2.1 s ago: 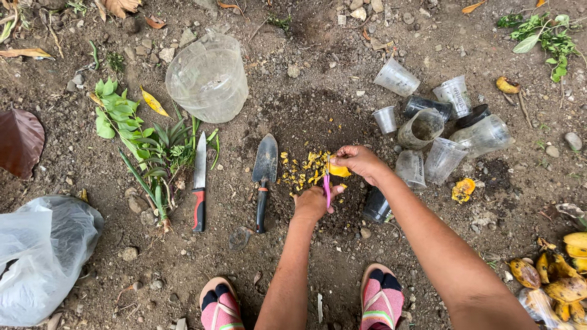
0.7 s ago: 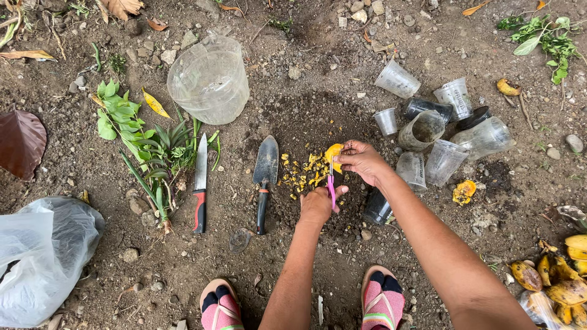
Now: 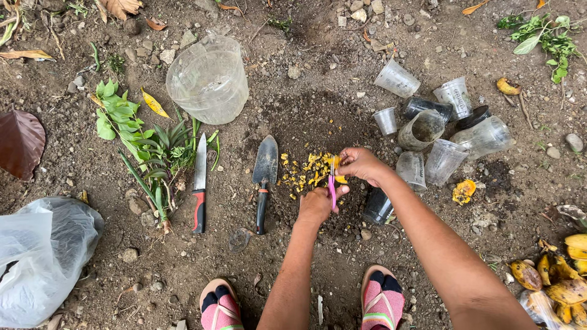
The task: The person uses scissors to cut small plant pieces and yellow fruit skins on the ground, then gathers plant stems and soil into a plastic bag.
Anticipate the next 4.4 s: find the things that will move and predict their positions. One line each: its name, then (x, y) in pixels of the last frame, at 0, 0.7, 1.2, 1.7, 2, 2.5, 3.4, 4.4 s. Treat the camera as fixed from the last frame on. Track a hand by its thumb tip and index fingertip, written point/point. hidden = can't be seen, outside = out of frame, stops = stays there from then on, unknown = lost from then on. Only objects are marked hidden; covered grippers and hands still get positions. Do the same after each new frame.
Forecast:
left hand: (347, 188)/(333, 203) (345, 192)/(323, 194) (336, 192)/(319, 210) (342, 195)/(321, 201) (342, 191)/(327, 211) (344, 191)/(332, 208) (345, 190)/(333, 215) (344, 188)/(331, 206)

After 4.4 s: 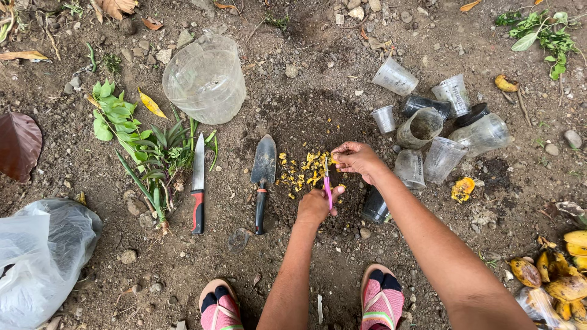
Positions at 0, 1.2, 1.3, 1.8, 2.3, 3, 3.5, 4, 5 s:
pink-handled scissors: (327, 184) (328, 183) (327, 182) (329, 184) (329, 184) (331, 186) (332, 189) (331, 188) (311, 190)
left hand: (343, 186)/(330, 204) (343, 187)/(331, 199) (343, 186)/(330, 199) (345, 187)/(334, 202) (342, 186)/(329, 198) (346, 191)/(334, 203) (345, 187)/(336, 212) (346, 194)/(331, 210) (324, 192)/(313, 212)
right hand: (335, 158)/(334, 155) (335, 165)/(334, 160) (333, 165)/(333, 161) (333, 164)/(333, 157) (333, 166)/(334, 158) (335, 167)/(337, 158) (339, 163)/(339, 155) (337, 164)/(337, 157) (339, 170)/(333, 165)

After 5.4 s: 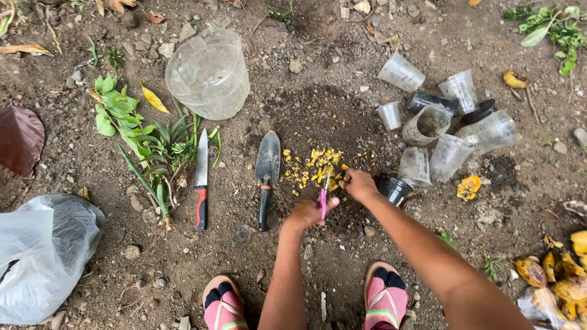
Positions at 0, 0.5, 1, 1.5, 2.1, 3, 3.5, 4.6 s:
pink-handled scissors: (324, 195) (326, 189) (325, 185) (317, 190) (330, 191) (333, 190) (333, 190) (338, 191)
left hand: (336, 200)/(323, 221) (340, 193)/(323, 215) (337, 192)/(327, 206) (330, 190)/(318, 215) (346, 199)/(322, 205) (345, 193)/(329, 205) (344, 194)/(330, 211) (351, 193)/(338, 216)
right hand: (344, 186)/(348, 174) (333, 171)/(333, 172) (332, 169)/(332, 170) (339, 188)/(345, 181) (338, 166)/(340, 165) (342, 165)/(341, 163) (342, 160)/(340, 156) (348, 160)/(347, 155)

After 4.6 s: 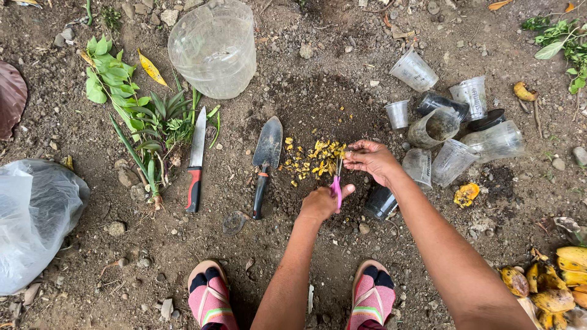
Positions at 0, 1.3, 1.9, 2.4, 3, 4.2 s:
pink-handled scissors: (337, 184) (336, 183) (336, 179) (333, 182) (334, 180) (320, 188)
left hand: (350, 188)/(333, 209) (350, 185)/(334, 204) (352, 187)/(334, 201) (349, 186)/(334, 203) (350, 187)/(330, 200) (335, 191)/(316, 215)

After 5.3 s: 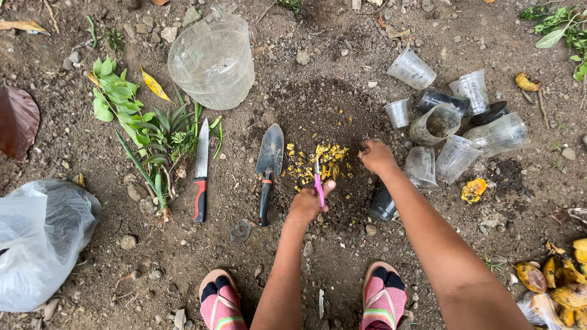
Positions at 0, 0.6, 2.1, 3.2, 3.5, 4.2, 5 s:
pink-handled scissors: (318, 182) (257, 191) (287, 186) (307, 197) (282, 196) (283, 191) (276, 187)
garden trowel with black handle: (268, 171) (265, 172) (293, 163) (311, 172) (282, 176) (282, 172) (278, 169)
pile of chopped yellow peel bits: (318, 163) (318, 163) (327, 168) (332, 176) (332, 172) (325, 174) (327, 171)
left hand: (330, 183)/(321, 203) (269, 192)/(253, 199) (282, 203)/(272, 174) (300, 213)/(295, 177) (278, 213)/(266, 182) (280, 208)/(267, 180) (275, 203)/(262, 176)
right hand: (358, 153)/(361, 147) (332, 138)/(337, 127) (334, 141)/(335, 127) (337, 147)/(336, 135) (333, 165)/(340, 139) (338, 148)/(345, 130) (324, 149)/(320, 143)

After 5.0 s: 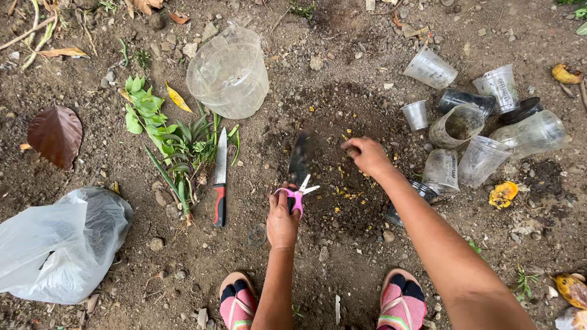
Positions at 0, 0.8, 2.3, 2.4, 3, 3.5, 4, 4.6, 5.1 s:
pink-handled scissors: (297, 194) (297, 204) (331, 209) (333, 208) (284, 170) (303, 182) (307, 195) (280, 203) (276, 194)
garden trowel with black handle: (296, 177) (295, 181) (324, 181) (327, 178) (286, 155) (305, 160) (310, 175) (282, 186) (282, 190)
left hand: (296, 210)/(284, 183) (295, 219)/(283, 192) (329, 224)/(311, 192) (330, 222)/(315, 188) (284, 184)/(274, 166) (298, 197)/(290, 172) (301, 210)/(298, 179) (284, 211)/(273, 207) (280, 201)/(270, 195)
right hand: (346, 155)/(342, 149) (359, 160)/(365, 144) (353, 161)/(357, 159) (356, 156)/(356, 151) (378, 151)/(392, 145) (345, 156)/(363, 132) (345, 166)/(352, 139) (354, 152)/(348, 148) (348, 156)/(348, 145)

